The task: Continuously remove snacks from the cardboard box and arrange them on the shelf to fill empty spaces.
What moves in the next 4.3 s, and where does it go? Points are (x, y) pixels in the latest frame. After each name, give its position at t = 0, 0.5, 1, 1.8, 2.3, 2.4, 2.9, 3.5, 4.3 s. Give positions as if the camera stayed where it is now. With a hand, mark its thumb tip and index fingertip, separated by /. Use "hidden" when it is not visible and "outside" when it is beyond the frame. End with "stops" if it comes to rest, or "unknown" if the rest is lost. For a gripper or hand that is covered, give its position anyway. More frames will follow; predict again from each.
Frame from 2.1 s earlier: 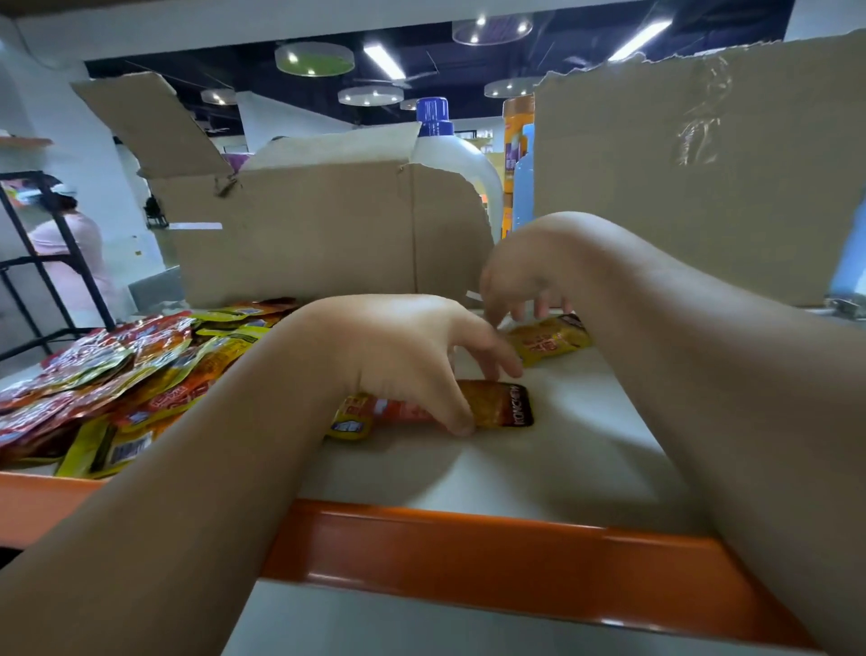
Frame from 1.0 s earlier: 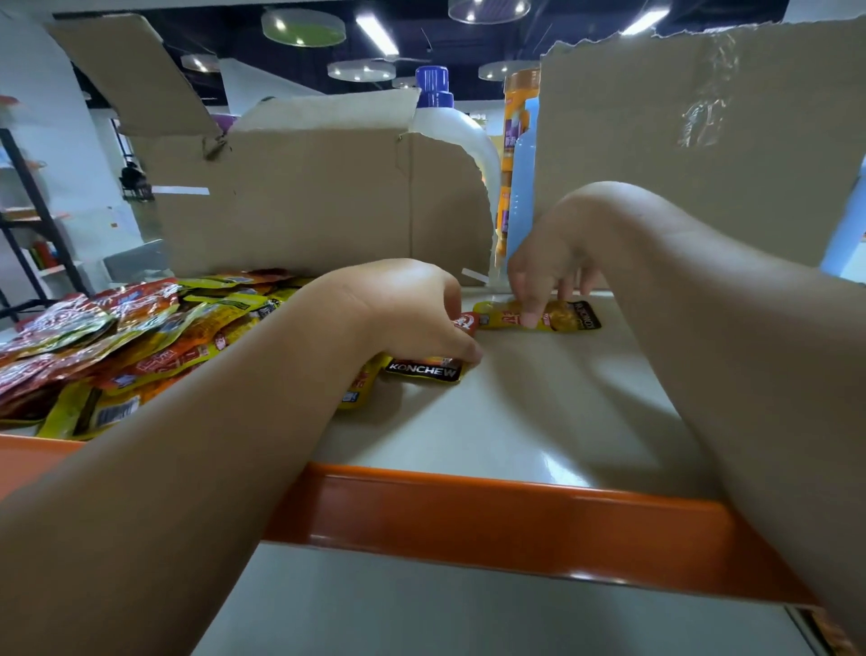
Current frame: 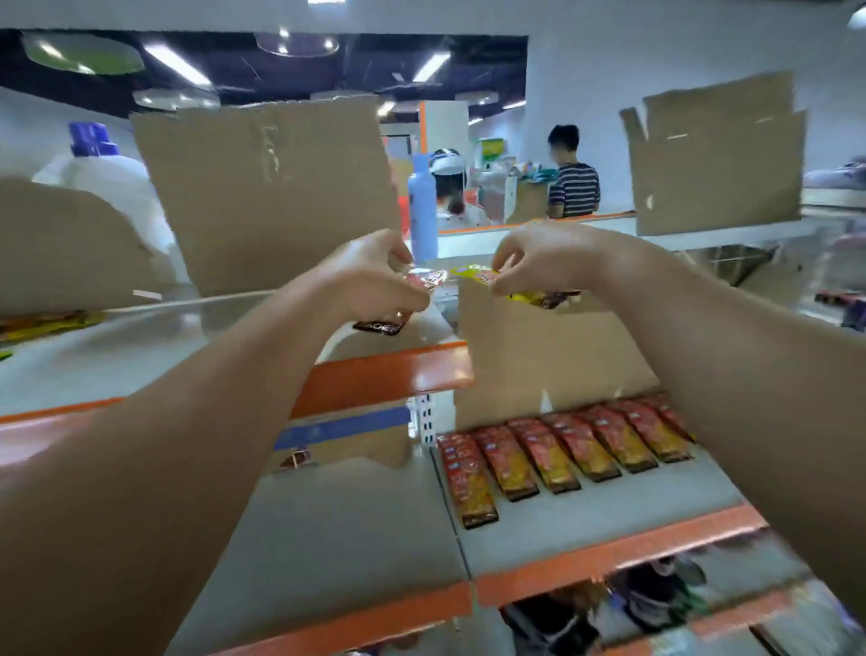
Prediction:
red Konchew snack packet: (399, 300) (652, 354) (565, 383) (517, 465) (519, 468) (517, 470) (518, 468) (517, 477) (517, 477)
yellow Konchew snack packet: (514, 287) (775, 335) (632, 384) (566, 394) (565, 395) (565, 397) (568, 405) (671, 385) (838, 380)
left hand: (423, 299)/(414, 265) (687, 376)/(645, 335) (580, 395)/(560, 364) (542, 479)/(513, 461) (541, 475)/(518, 465) (540, 474)/(517, 468) (540, 473)/(518, 466) (668, 460)/(652, 433) (782, 445)/(772, 430)
right hand: (492, 292)/(504, 287) (759, 351)/(755, 327) (620, 397)/(626, 385) (547, 411)/(549, 398) (548, 412)/(551, 401) (549, 415)/(552, 403) (551, 425)/(555, 413) (652, 401)/(655, 390) (819, 397)/(827, 391)

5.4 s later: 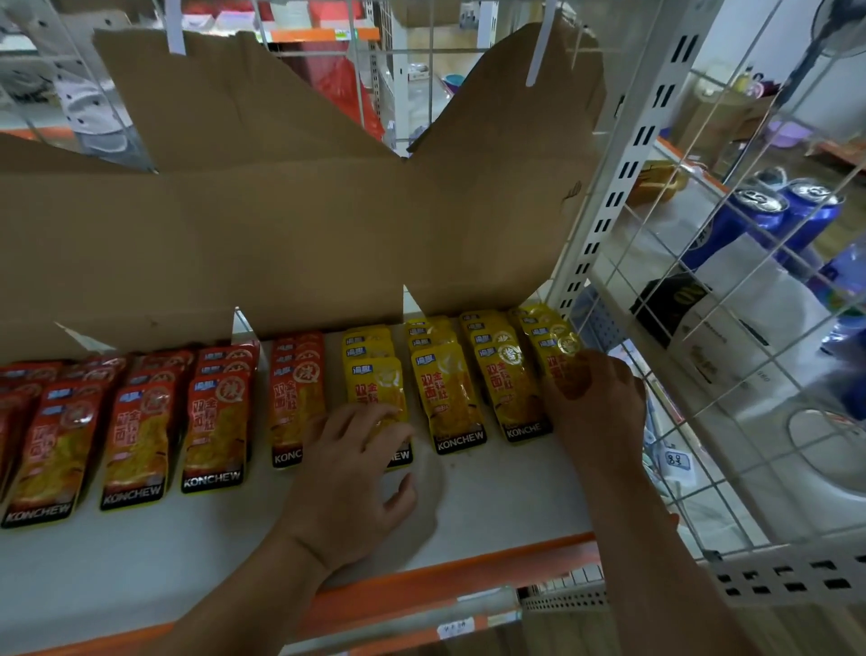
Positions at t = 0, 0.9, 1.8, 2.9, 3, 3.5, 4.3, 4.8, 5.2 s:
left hand: (407, 476)/(405, 439) (323, 508)/(307, 409) unknown
right hand: (544, 376)/(576, 357) (431, 467)/(475, 398) unknown

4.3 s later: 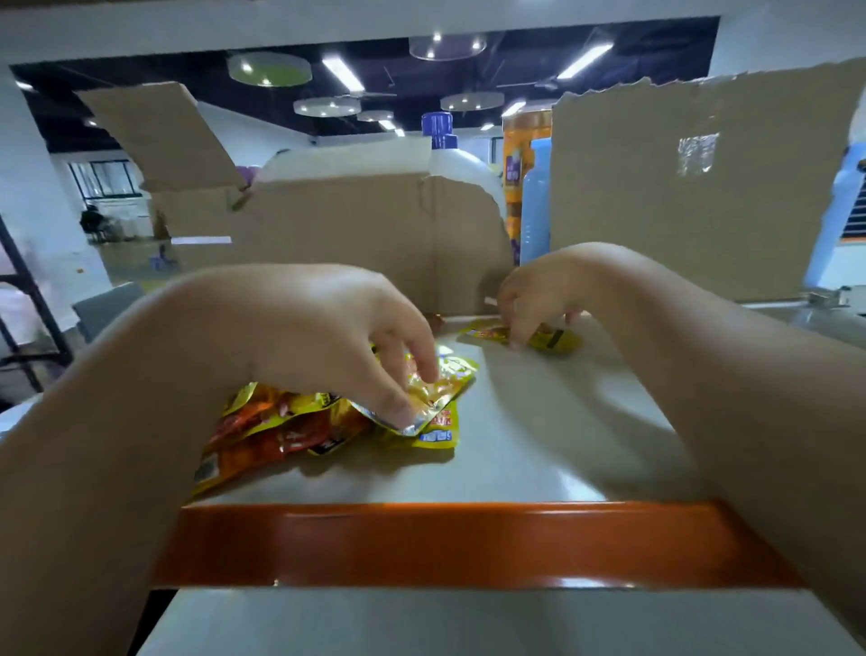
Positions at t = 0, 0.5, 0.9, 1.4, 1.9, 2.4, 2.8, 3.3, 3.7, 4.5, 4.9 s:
yellow Konchew snack packet: (428, 390) (420, 396) (414, 373) (546, 313) outside outside outside outside outside outside outside
yellow Konchew snack packet: (525, 337) (523, 366) (515, 358) (628, 279) outside hidden outside outside outside outside outside
left hand: (420, 419)/(430, 387) (482, 414)/(451, 372) (465, 386)/(442, 355) (555, 341)/(554, 307) outside outside outside outside outside outside outside
right hand: (512, 345)/(517, 328) (500, 334)/(516, 324) (504, 373)/(498, 354) (620, 293)/(618, 271) outside unknown

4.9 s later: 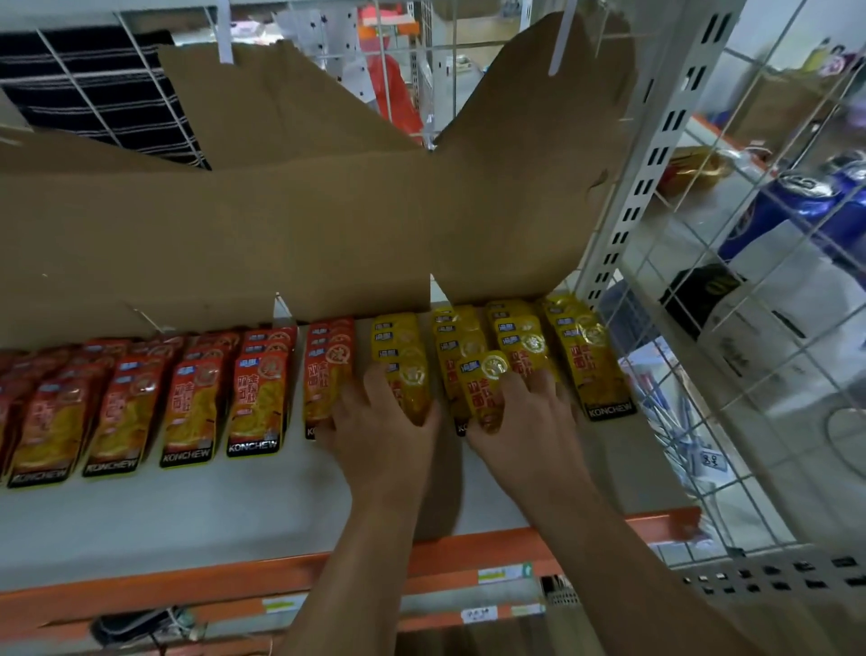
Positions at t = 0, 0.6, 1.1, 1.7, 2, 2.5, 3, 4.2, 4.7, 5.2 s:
yellow Konchew snack packet: (409, 392) (407, 395) (403, 411) (381, 415) (381, 415) (381, 415) (381, 415) (381, 415) hidden hidden
yellow Konchew snack packet: (486, 392) (469, 391) (463, 390) (453, 392) (450, 392) (441, 395) (439, 396) (453, 423) hidden hidden
left hand: (437, 411)/(378, 378) (437, 408)/(374, 370) (386, 423)/(365, 393) (341, 415)/(340, 384) (352, 421)/(346, 392) (360, 421)/(352, 384) (361, 421)/(352, 389) (244, 466)/(225, 415) outside unknown
right hand: (473, 422)/(500, 395) (456, 414)/(487, 389) (447, 406)/(483, 387) (451, 404)/(485, 394) (458, 406)/(487, 391) (454, 406)/(479, 397) (453, 409)/(476, 397) (316, 436)/(347, 393) unknown

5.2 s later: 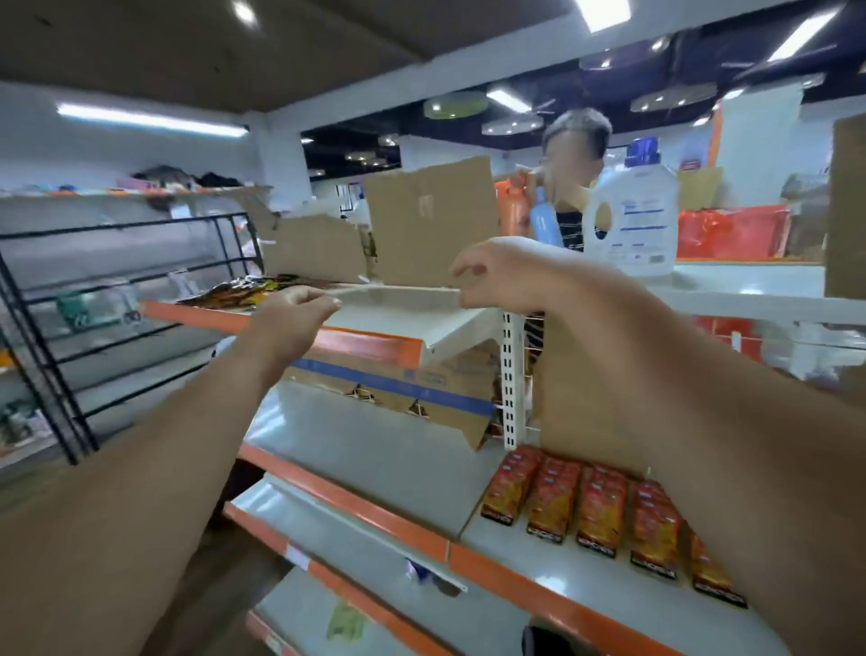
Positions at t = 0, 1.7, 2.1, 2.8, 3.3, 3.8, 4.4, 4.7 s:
yellow Konchew snack packet: hidden (260, 287) (269, 301) (271, 305) (271, 293) (276, 288) (370, 286) (475, 316)
red Konchew snack packet: hidden hidden hidden (325, 287) (328, 292) (325, 295) (411, 296) (518, 335)
left hand: (340, 297)/(340, 307) (242, 276)/(249, 276) (270, 269)/(280, 267) (279, 294)/(287, 286) (274, 300)/(292, 288) (283, 292)/(287, 281) (373, 294)/(377, 278) (480, 329)/(488, 306)
right hand: (456, 295)/(446, 269) (309, 272)/(318, 274) (315, 278)/(323, 279) (318, 290)/(313, 288) (314, 294)/(329, 289) (319, 302)/(332, 294) (400, 302)/(408, 294) (502, 343)/(515, 332)

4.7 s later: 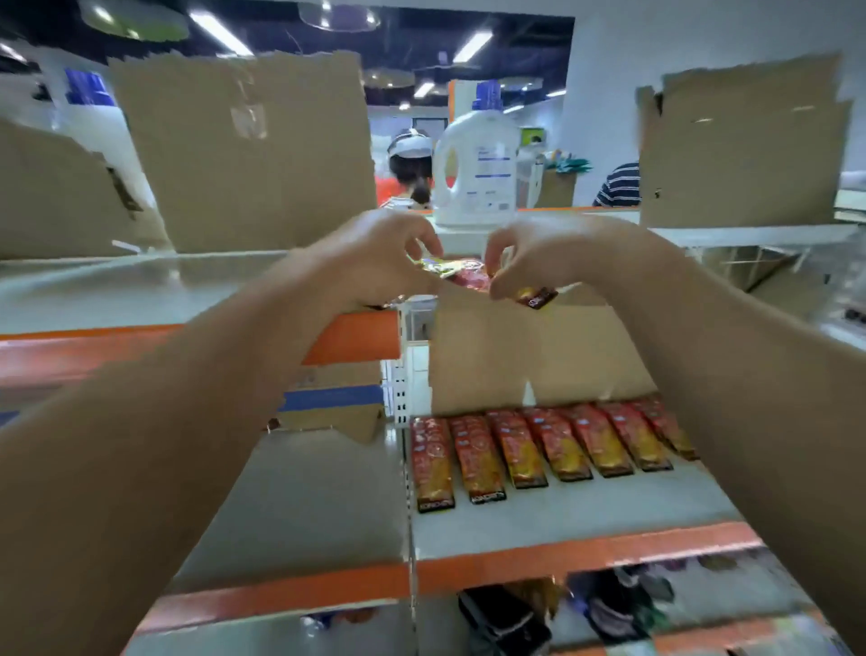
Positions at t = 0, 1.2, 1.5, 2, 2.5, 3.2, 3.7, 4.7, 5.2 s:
yellow Konchew snack packet: (430, 268) (512, 482) (502, 478) (496, 475) (499, 475) (538, 482) (581, 479) (807, 438) (790, 427)
red Konchew snack packet: (501, 283) (538, 456) (526, 454) (523, 449) (522, 454) (528, 462) stops
left hand: (448, 283)/(443, 253) (519, 501)/(513, 469) (512, 493)/(502, 467) (509, 491)/(495, 468) (509, 489)/(496, 470) (560, 519)/(541, 469) (596, 534)/(595, 482) (762, 497)/(747, 466) (764, 500)/(737, 464)
right hand: (487, 296)/(490, 281) (523, 470)/(543, 467) (515, 470)/(534, 453) (510, 463)/(533, 444) (506, 468)/(531, 446) (542, 489)/(538, 481) (585, 496)/(589, 468) (804, 444)/(823, 434) (784, 437)/(792, 420)

